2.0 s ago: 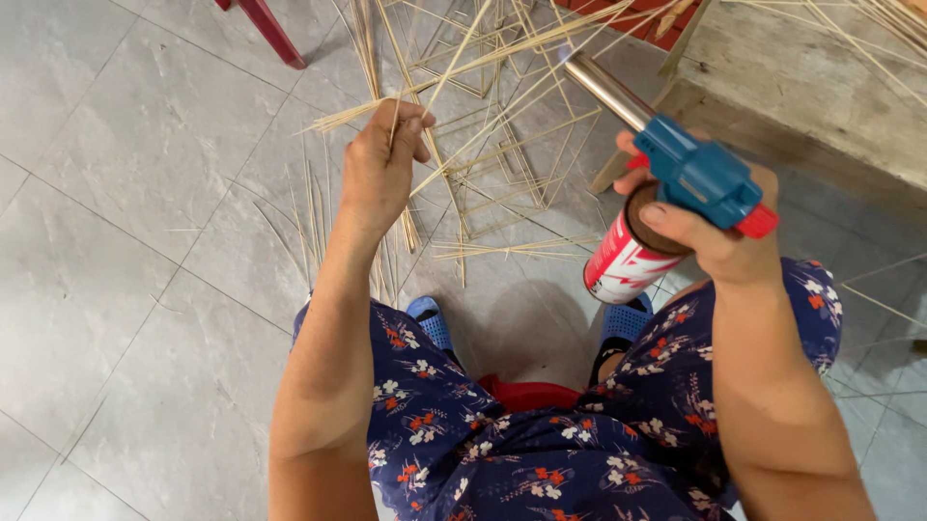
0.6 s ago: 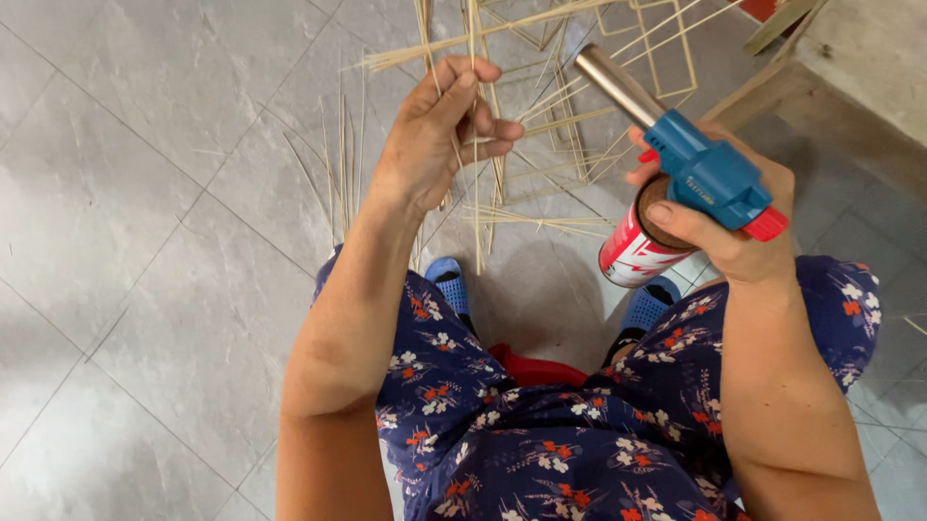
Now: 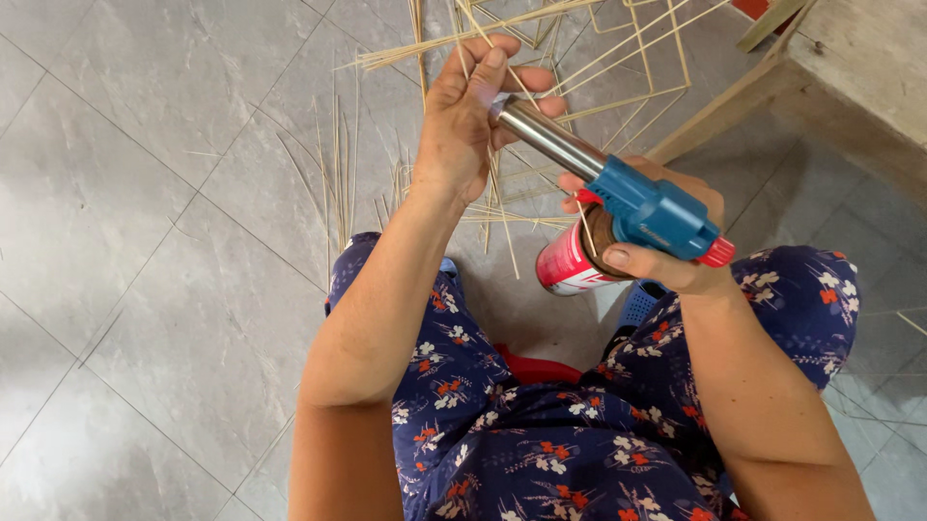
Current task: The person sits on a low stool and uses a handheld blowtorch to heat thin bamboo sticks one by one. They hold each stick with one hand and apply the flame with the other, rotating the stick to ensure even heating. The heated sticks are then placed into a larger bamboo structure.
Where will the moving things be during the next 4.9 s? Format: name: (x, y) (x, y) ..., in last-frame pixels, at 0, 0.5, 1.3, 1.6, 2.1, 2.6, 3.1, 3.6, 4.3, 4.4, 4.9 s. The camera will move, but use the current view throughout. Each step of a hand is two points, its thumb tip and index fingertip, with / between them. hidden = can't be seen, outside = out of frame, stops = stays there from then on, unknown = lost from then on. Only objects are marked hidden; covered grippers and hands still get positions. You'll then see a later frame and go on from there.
blue blowtorch on red gas canister: (620, 217) (660, 192) (676, 177) (734, 157) (732, 166) (836, 144) (862, 144) (697, 203) (709, 187) (690, 201) (732, 171)
small bunch of thin bamboo sticks: (507, 69) (480, 45) (517, 105) (512, 108) (499, 113) (504, 135) (501, 141) (501, 131) (501, 128) (502, 127) (519, 126)
left hand: (489, 53)/(512, 48) (476, 61)/(503, 58) (524, 121)/(532, 126) (519, 127)/(527, 135) (507, 131)/(522, 144) (511, 152)/(525, 166) (509, 156)/(520, 173) (506, 148)/(519, 164) (510, 145)/(522, 160) (510, 143)/(522, 158) (502, 139)/(518, 161)
right hand: (609, 249)/(593, 178) (645, 217)/(642, 147) (652, 191)/(661, 137) (703, 165)/(723, 112) (705, 174)/(722, 117) (830, 138)/(866, 79) (853, 129)/(899, 72) (677, 224)/(673, 171) (691, 204)/(697, 147) (671, 221)/(670, 170) (710, 184)/(722, 127)

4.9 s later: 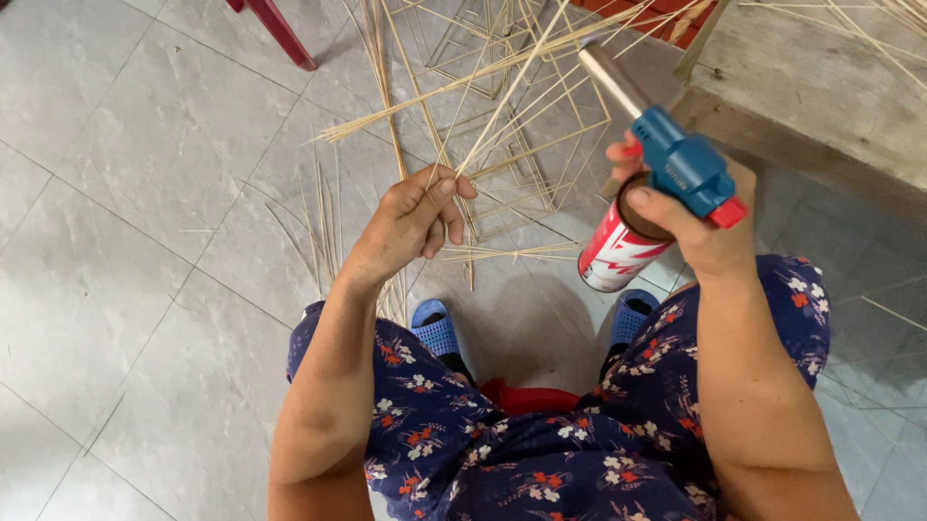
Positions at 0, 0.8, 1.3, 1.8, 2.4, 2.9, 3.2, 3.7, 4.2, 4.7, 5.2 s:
blue blowtorch on red gas canister: (655, 182) (631, 203) (694, 161) (682, 170) (604, 209) (654, 177) (640, 186) (610, 197) (619, 183) (622, 181) (591, 218)
small bunch of thin bamboo sticks: (463, 165) (465, 167) (466, 170) (460, 167) (457, 162) (462, 143) (460, 120) (459, 151) (519, 199) (516, 194) (423, 151)
left hand: (449, 179)/(469, 196) (453, 183)/(471, 200) (456, 185)/(475, 201) (454, 183)/(470, 195) (464, 175)/(471, 182) (457, 166)/(476, 164) (478, 165)/(487, 149) (529, 165)/(531, 150) (570, 260)/(571, 252) (516, 208)/(528, 170) (436, 155)/(447, 141)
right hand: (638, 196)/(639, 145) (618, 217)/(612, 170) (675, 161)/(688, 110) (669, 173)/(677, 123) (589, 229)/(580, 183) (653, 170)/(653, 118) (641, 181)/(631, 138) (608, 197)/(601, 142) (601, 184)/(611, 138) (600, 188)/(613, 141) (581, 235)/(579, 193)

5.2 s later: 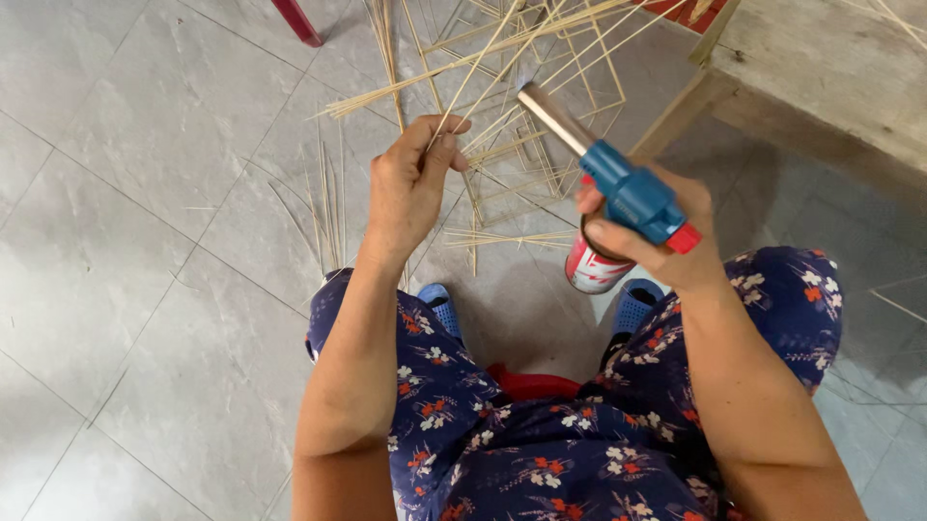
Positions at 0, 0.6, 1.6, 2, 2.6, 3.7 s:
blue blowtorch on red gas canister: (608, 207) (613, 204) (644, 181) (616, 202) (632, 188) (619, 203)
small bunch of thin bamboo sticks: (437, 133) (453, 132) (457, 137) (462, 139) (466, 146) (455, 140)
left hand: (451, 137)/(462, 123) (456, 142)/(466, 136) (452, 147)/(461, 144) (461, 153)/(467, 155) (466, 158)/(476, 154) (453, 152)/(469, 157)
right hand: (596, 223)/(597, 181) (598, 216)/(600, 172) (620, 188)/(631, 142) (597, 214)/(601, 170) (615, 201)/(620, 153) (600, 218)/(602, 183)

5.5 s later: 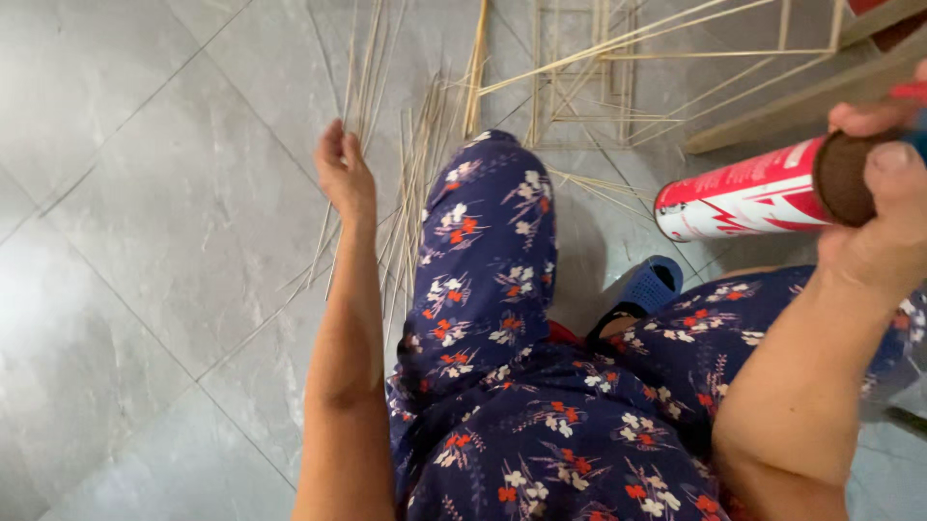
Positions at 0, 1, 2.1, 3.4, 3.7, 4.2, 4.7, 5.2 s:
blue blowtorch on red gas canister: (833, 177) outside outside (921, 164) (907, 164) outside (887, 168) (819, 160)
small bunch of thin bamboo sticks: hidden (669, 8) outside outside outside outside (741, 78) (719, 43)
left hand: (350, 131)/(338, 117) (676, 15)/outside (655, 38)/(662, 25) (636, 27)/(639, 23) (640, 31)/(639, 30) (633, 30)/(640, 23) (703, 79)/(747, 58) (730, 60)/(799, 36)
right hand: (903, 167)/outside (919, 169)/outside (914, 161)/outside (890, 162)/outside (872, 168)/(917, 116) (901, 155)/outside (879, 184)/(925, 95) (797, 167)/(834, 104)

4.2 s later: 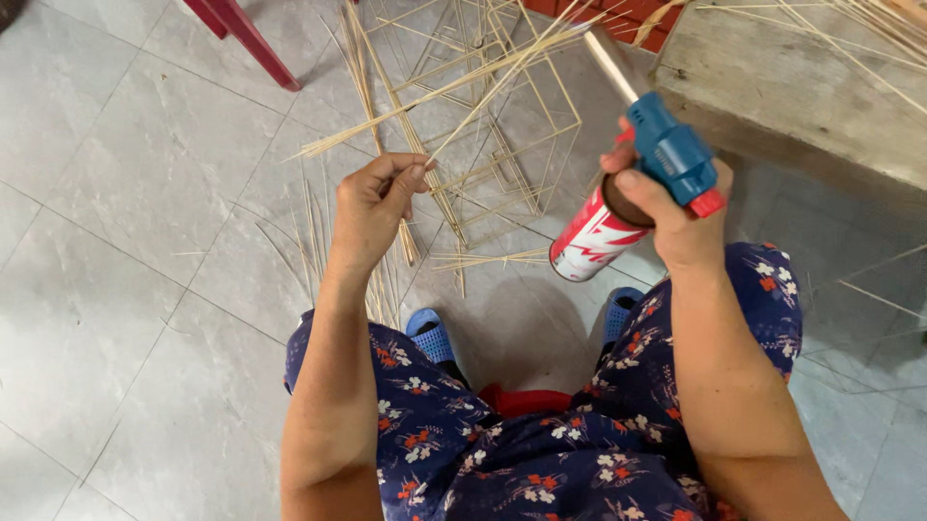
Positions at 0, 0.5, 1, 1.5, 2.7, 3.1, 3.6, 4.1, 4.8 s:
blue blowtorch on red gas canister: (642, 172) (610, 194) (570, 206) (574, 196) (645, 149) (591, 175) (576, 199) (587, 221) (618, 178)
small bunch of thin bamboo sticks: (475, 110) (482, 181) (450, 170) (434, 112) (520, 183) (510, 208) (405, 152) (388, 140) (476, 131)
left hand: (419, 170)/(425, 162) (463, 189)/(473, 171) (460, 177)/(476, 157) (467, 158)/(488, 143) (584, 314)/(558, 299) (537, 202)/(542, 169) (415, 155)/(411, 119) (394, 175)/(396, 142) (450, 195)/(459, 176)
right hand: (622, 179)/(629, 130) (607, 210)/(605, 140) (556, 217)/(559, 167) (557, 202)/(564, 154) (633, 144)/(652, 104) (568, 181)/(583, 137) (561, 206)/(563, 158) (569, 233)/(565, 187) (594, 189)/(601, 147)

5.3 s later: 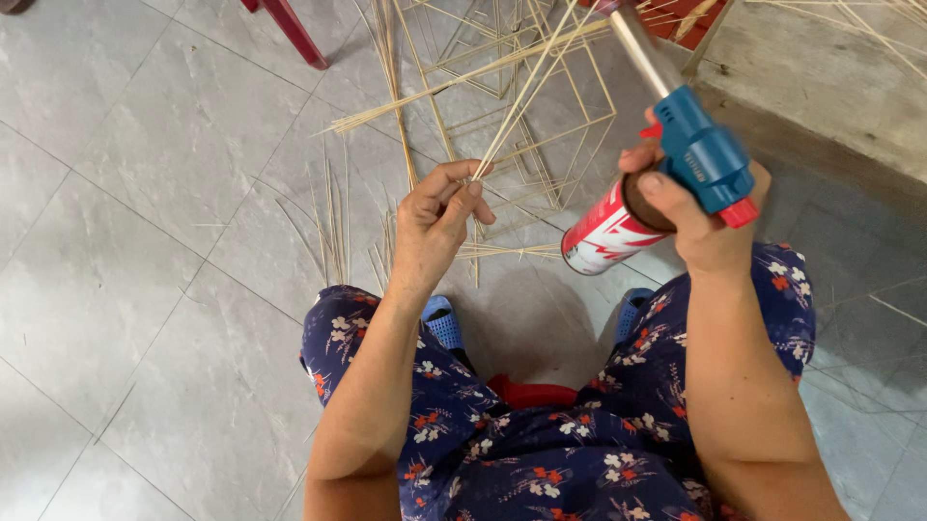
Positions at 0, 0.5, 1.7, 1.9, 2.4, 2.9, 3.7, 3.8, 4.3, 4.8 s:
blue blowtorch on red gas canister: (663, 174) (609, 216) (650, 186) (627, 188) (602, 191) (621, 193) (659, 187) (669, 178) (647, 191) (643, 197)
small bunch of thin bamboo sticks: (510, 119) (490, 127) (389, 122) (394, 163) (495, 231) (572, 213) (473, 193) (474, 195) (385, 166) (181, 355)
left hand: (476, 186)/(487, 168) (467, 176)/(480, 158) (443, 160)/(438, 152) (480, 170)/(476, 163) (544, 220)/(547, 204) (536, 253)/(559, 231) (466, 207)/(489, 198) (467, 208)/(491, 199) (376, 180)/(393, 159) (203, 363)/(202, 347)
right hand: (648, 181)/(656, 131) (592, 228)/(594, 193) (639, 185)/(649, 144) (620, 189)/(629, 141) (583, 203)/(592, 155) (596, 204)/(615, 156) (639, 184)/(647, 140) (651, 178)/(660, 132) (634, 193)/(639, 142) (637, 199)/(635, 142)

